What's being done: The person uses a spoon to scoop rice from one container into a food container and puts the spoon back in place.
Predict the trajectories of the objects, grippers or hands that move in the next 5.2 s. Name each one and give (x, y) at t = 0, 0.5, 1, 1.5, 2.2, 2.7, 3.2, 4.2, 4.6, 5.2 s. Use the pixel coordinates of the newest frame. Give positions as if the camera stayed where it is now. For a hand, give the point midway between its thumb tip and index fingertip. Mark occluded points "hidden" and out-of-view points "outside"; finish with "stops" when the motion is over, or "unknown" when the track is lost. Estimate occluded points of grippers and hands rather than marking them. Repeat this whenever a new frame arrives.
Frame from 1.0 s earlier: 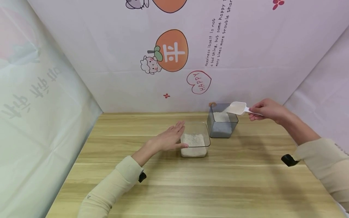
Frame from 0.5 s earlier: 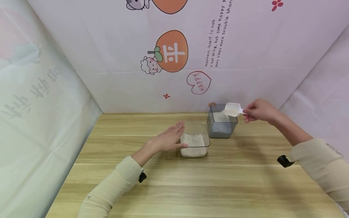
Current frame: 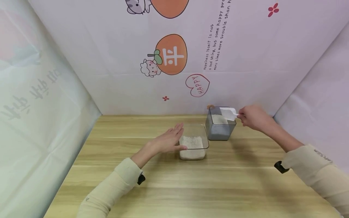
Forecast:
white plastic scoop: (231, 114) (231, 113) (220, 120) (197, 130) (190, 142) (190, 141) (194, 140) (205, 131) (214, 124) (237, 113)
right hand: (242, 119) (246, 119) (236, 125) (211, 130) (199, 140) (200, 141) (208, 139) (220, 133) (229, 128) (252, 115)

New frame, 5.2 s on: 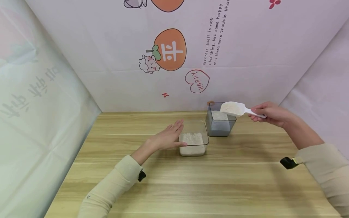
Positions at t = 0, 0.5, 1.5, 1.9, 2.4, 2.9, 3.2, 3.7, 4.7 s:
white plastic scoop: (237, 109) (244, 109) (244, 109) (243, 108) (242, 109) (237, 111) (232, 109) (230, 108) (209, 121)
right hand: (253, 112) (260, 111) (260, 108) (259, 108) (257, 109) (250, 112) (246, 111) (243, 114) (225, 119)

